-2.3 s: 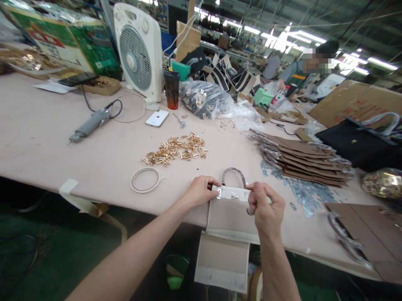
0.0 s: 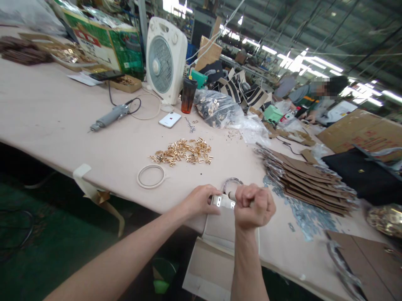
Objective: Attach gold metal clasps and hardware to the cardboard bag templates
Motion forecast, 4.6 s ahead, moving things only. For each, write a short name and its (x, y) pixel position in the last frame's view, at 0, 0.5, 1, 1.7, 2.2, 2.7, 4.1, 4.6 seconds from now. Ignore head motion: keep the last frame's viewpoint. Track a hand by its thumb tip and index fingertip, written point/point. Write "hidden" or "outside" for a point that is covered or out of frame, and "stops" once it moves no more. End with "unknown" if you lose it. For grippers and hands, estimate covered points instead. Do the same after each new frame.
brown bag template with cream lining and handles: (223, 242) (273, 261) (282, 274) (218, 290) (218, 290) (218, 290) (218, 290) (247, 255)
white-handled hand tool: (235, 196) (274, 226) (327, 249) (318, 242) stops
tan backing strip with white tape patches: (95, 195) (95, 195) (95, 195) (95, 195) (81, 210) (92, 254) (158, 232) (164, 228)
left hand: (221, 215)/(225, 198) (226, 208)/(226, 194) (225, 207)/(224, 191) (185, 236)/(188, 223) (42, 182)/(65, 183) (138, 205)/(140, 211) (244, 234)/(242, 243) (237, 229)/(237, 236)
right hand: (250, 188)/(240, 199) (312, 218)/(294, 223) (344, 225)/(332, 226) (236, 272)/(231, 268) unknown

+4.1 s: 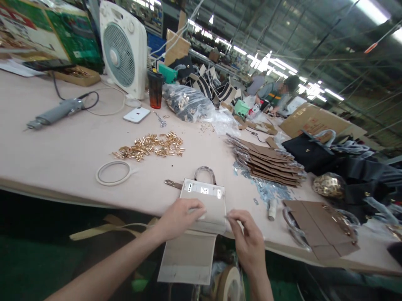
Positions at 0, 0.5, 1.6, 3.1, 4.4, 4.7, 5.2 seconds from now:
brown bag template with cream lining and handles: (196, 227) (195, 228) (198, 228) (191, 232) (192, 230) (188, 235) (188, 235)
tan backing strip with white tape patches: (119, 227) (132, 220) (135, 221) (112, 228) (117, 221) (107, 229) (103, 232)
left hand: (205, 210)/(205, 219) (202, 209)/(203, 216) (202, 212)/(205, 194) (194, 211)/(197, 215) (196, 206)/(200, 198) (193, 212)/(196, 188) (193, 211)/(199, 205)
right hand: (231, 222)/(229, 220) (221, 192)/(220, 196) (222, 186)/(220, 185) (213, 192)/(212, 192) (214, 181)/(213, 178) (202, 208)/(199, 199) (196, 212)/(193, 214)

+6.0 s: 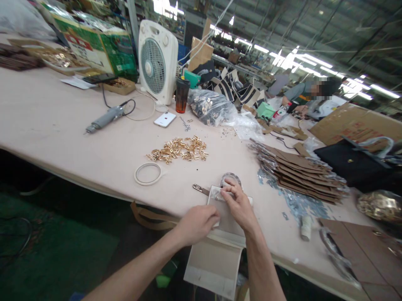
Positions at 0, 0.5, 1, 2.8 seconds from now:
brown bag template with cream lining and handles: (220, 241) (219, 237) (221, 238) (229, 253)
right hand: (224, 190)/(222, 192) (219, 191)/(217, 193) (216, 194)/(219, 185) (211, 235)/(228, 216)

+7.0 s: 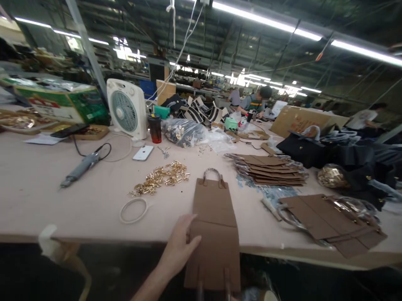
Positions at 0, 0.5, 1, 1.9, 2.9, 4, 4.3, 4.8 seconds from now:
brown bag template with cream lining and handles: (214, 230) (213, 250) (208, 242) stops
left hand: (198, 236)/(196, 215) (188, 284)/(193, 270) (175, 230)/(179, 228) (170, 222)/(172, 224) (145, 209)/(151, 209) (194, 184)/(196, 184) (221, 205)/(223, 205) (223, 210)/(227, 210)

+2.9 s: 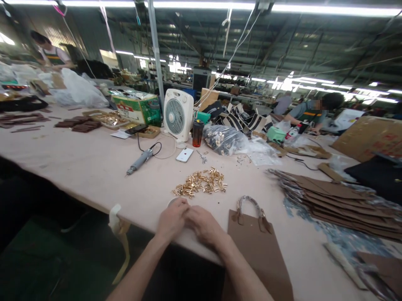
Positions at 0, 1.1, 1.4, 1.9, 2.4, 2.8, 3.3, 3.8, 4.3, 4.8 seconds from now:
small gold metal clasp: hidden hidden (278, 232) (277, 237) (274, 234) (276, 237) (277, 240) (275, 239) (282, 246) (275, 236)
left hand: (187, 212)/(192, 213) (237, 198)/(238, 199) (274, 236)/(278, 238) (276, 243)/(282, 245) (274, 242)/(281, 244) (273, 243)/(278, 246) (271, 242)/(276, 245) (276, 244)/(281, 248) (279, 248)/(287, 236) (277, 243)/(283, 234)
right hand: (190, 220)/(186, 222) (305, 239)/(301, 240) (291, 236)/(286, 229) (283, 238)/(277, 231) (277, 237)/(277, 233) (283, 242)/(277, 234) (282, 242)/(276, 235) (279, 239)/(273, 238) (286, 239)/(281, 241) (283, 241)/(278, 233)

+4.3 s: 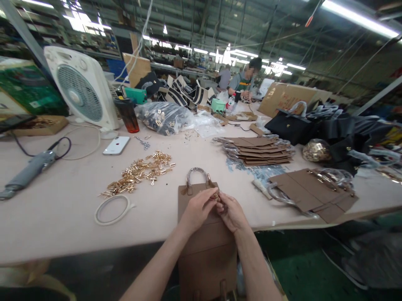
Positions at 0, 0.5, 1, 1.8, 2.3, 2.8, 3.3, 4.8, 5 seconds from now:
brown bag template with cream lining and handles: (207, 247) (207, 247) (207, 247) (207, 247) (207, 247) (207, 247) (207, 247) (199, 237) (199, 237)
small gold metal clasp: (217, 199) (212, 194) (213, 196) (213, 199) (214, 200) (214, 199) (216, 201) (205, 188) (205, 188)
left hand: (215, 202)/(219, 190) (212, 199)/(216, 190) (211, 197)/(213, 192) (214, 199)/(215, 195) (215, 202)/(215, 197) (214, 200)/(212, 199) (214, 202)/(213, 203) (196, 188)/(194, 185) (194, 187)/(195, 185)
right hand: (219, 192)/(217, 195) (217, 195)/(215, 190) (217, 198)/(215, 194) (218, 201)/(216, 202) (220, 201)/(216, 199) (218, 202)/(216, 197) (217, 204)/(216, 199) (209, 190)/(206, 186) (211, 189)/(206, 185)

